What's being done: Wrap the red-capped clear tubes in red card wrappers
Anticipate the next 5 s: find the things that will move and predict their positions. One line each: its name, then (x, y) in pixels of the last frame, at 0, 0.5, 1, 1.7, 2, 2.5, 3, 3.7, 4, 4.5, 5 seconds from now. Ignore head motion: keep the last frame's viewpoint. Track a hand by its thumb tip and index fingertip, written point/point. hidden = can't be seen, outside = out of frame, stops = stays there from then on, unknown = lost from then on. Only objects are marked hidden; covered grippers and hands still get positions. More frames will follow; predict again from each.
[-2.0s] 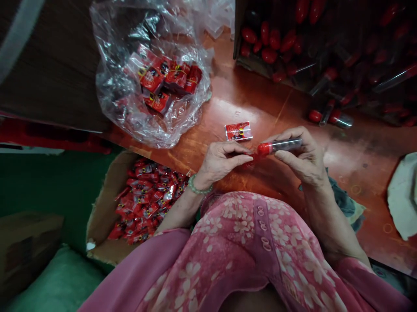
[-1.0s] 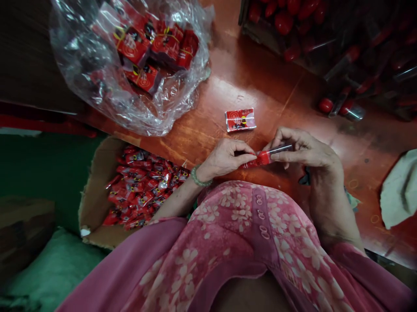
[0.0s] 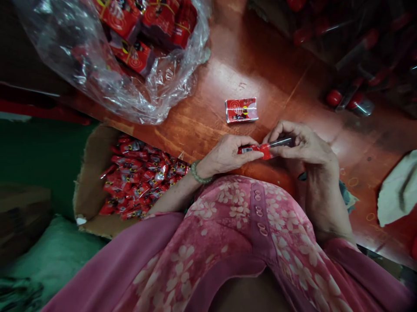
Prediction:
red-capped clear tube: (274, 146) (271, 146) (275, 147) (278, 122) (287, 120) (313, 138) (288, 167) (295, 163) (290, 159) (287, 155) (288, 155)
red card wrapper: (253, 152) (253, 151) (255, 150) (265, 142) (265, 144) (265, 141) (274, 147) (265, 142) (262, 145) (262, 142) (255, 140)
left hand: (263, 154)/(258, 154) (264, 154)/(256, 158) (267, 154)/(261, 156) (261, 127)/(264, 120) (260, 143)/(264, 131) (258, 144)/(266, 125) (271, 157)/(270, 122) (259, 136)/(254, 143) (260, 142)/(253, 149) (266, 147)/(259, 138) (263, 137)/(260, 140)
right hand: (269, 155)/(275, 144) (262, 154)/(265, 142) (267, 152)/(270, 141) (276, 123)/(279, 115) (294, 119)/(293, 116) (335, 128)/(314, 136) (281, 139)/(280, 146) (273, 142)/(277, 123) (263, 140)/(260, 143) (268, 132)/(269, 129) (264, 136)/(265, 137)

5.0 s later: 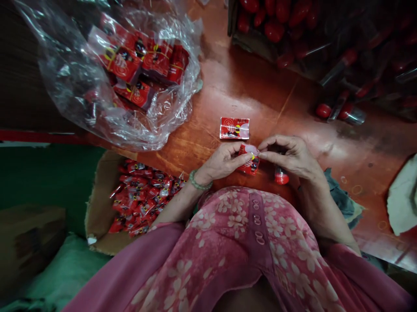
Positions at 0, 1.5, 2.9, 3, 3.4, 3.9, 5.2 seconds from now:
red-capped clear tube: (281, 172) (288, 175) (286, 177) (286, 176) (287, 177) (301, 162) (268, 148)
left hand: (256, 157)/(256, 157) (258, 172)/(250, 169) (259, 162)/(242, 170) (258, 161)/(245, 167) (260, 164)/(248, 163) (259, 164)/(253, 160) (263, 157)/(266, 154)
right hand: (256, 156)/(259, 155) (260, 169)/(260, 169) (259, 161)/(254, 165) (259, 160)/(251, 162) (260, 162)/(253, 164) (287, 126)/(285, 139) (267, 121)/(266, 128)

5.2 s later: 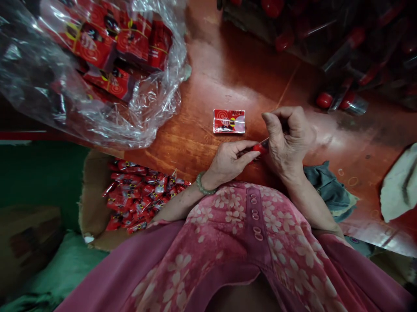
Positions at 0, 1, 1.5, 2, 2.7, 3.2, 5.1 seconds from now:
red-capped clear tube: (266, 143) (260, 147) (260, 149) (257, 156) (257, 153) (254, 157) hidden
red card wrapper: (253, 151) (253, 153) (252, 154) (251, 160) (253, 159) (252, 162) hidden
left hand: (261, 153)/(263, 149) (267, 153)/(265, 149) (265, 162)/(255, 156) (274, 158)/(260, 161) (264, 150)/(263, 157) (261, 151)/(262, 153) unknown
right hand: (265, 114)/(263, 121) (264, 140)/(263, 135) (269, 138)/(270, 132) (264, 148)/(264, 144) (255, 157)/(255, 139) (256, 152)/(253, 141) (236, 132)/(231, 129)

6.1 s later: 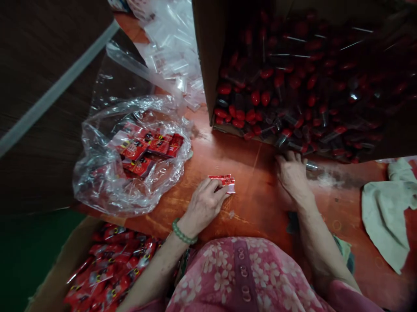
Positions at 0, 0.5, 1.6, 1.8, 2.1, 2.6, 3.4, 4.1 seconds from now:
red-capped clear tube: (284, 159) (285, 163) (252, 203) (253, 207) (252, 209) (252, 209) (249, 218) (244, 219)
red card wrapper: (222, 183) (222, 180) (232, 204) (234, 207) (234, 210) (233, 211) (232, 216) (231, 219)
left hand: (229, 193)/(230, 188) (223, 189)/(225, 191) (239, 209)/(234, 205) (240, 210)/(235, 207) (241, 212)/(237, 210) (240, 213)/(237, 212) (242, 218)/(241, 219) (242, 226)/(237, 220)
right hand: (281, 164)/(276, 160) (286, 165)/(277, 155) (252, 210)/(243, 202) (252, 213)/(243, 203) (249, 215)/(240, 205) (248, 214)/(239, 209) (245, 229)/(245, 213) (248, 222)/(245, 212)

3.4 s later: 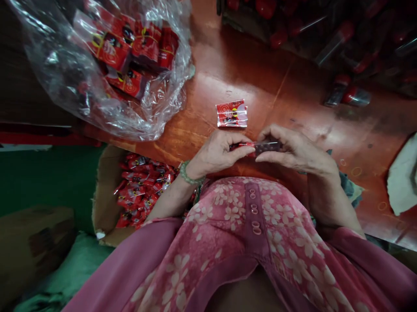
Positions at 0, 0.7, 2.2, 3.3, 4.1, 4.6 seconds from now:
red-capped clear tube: (263, 147) (256, 149) (247, 126) (233, 121) (233, 129) hidden
red card wrapper: (242, 147) (241, 150) (228, 111) (222, 110) (227, 124) (130, 183)
left hand: (254, 149)/(252, 153) (252, 157)/(246, 153) (239, 125)/(239, 132) (223, 108)/(238, 110) (231, 131)/(241, 134) (141, 186)/(124, 180)
right hand: (256, 159)/(257, 146) (260, 153)/(257, 146) (255, 129)/(253, 128) (232, 135)/(230, 132) (232, 145)/(233, 140) (240, 126)/(235, 112)

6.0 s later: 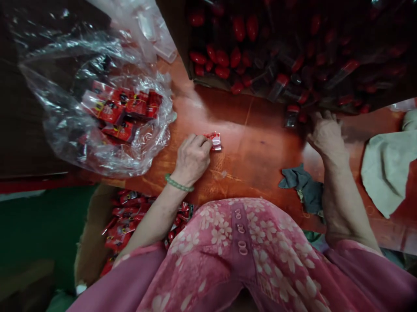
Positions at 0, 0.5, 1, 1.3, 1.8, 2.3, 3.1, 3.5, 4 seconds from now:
red-capped clear tube: (314, 121) (307, 131) (276, 149) (258, 163) (249, 175) (251, 182) (247, 183) (243, 182) (235, 180)
red card wrapper: (212, 140) (216, 139) (216, 142) (232, 165) (231, 177) (233, 183) (230, 183) (228, 186) (225, 184)
left hand: (208, 144)/(211, 147) (217, 143)/(217, 144) (221, 149)/(217, 150) (239, 169)/(234, 168) (241, 176)/(237, 177) (242, 182)/(239, 183) (237, 184)/(235, 183) (238, 189)/(237, 186) (235, 175)/(233, 177)
right hand: (306, 123)/(308, 115) (304, 136)/(304, 135) (274, 155)/(263, 147) (263, 169)/(251, 162) (255, 178)/(246, 172) (253, 183)/(245, 179) (250, 184)/(244, 186) (240, 185)/(242, 189) (234, 184)/(226, 178)

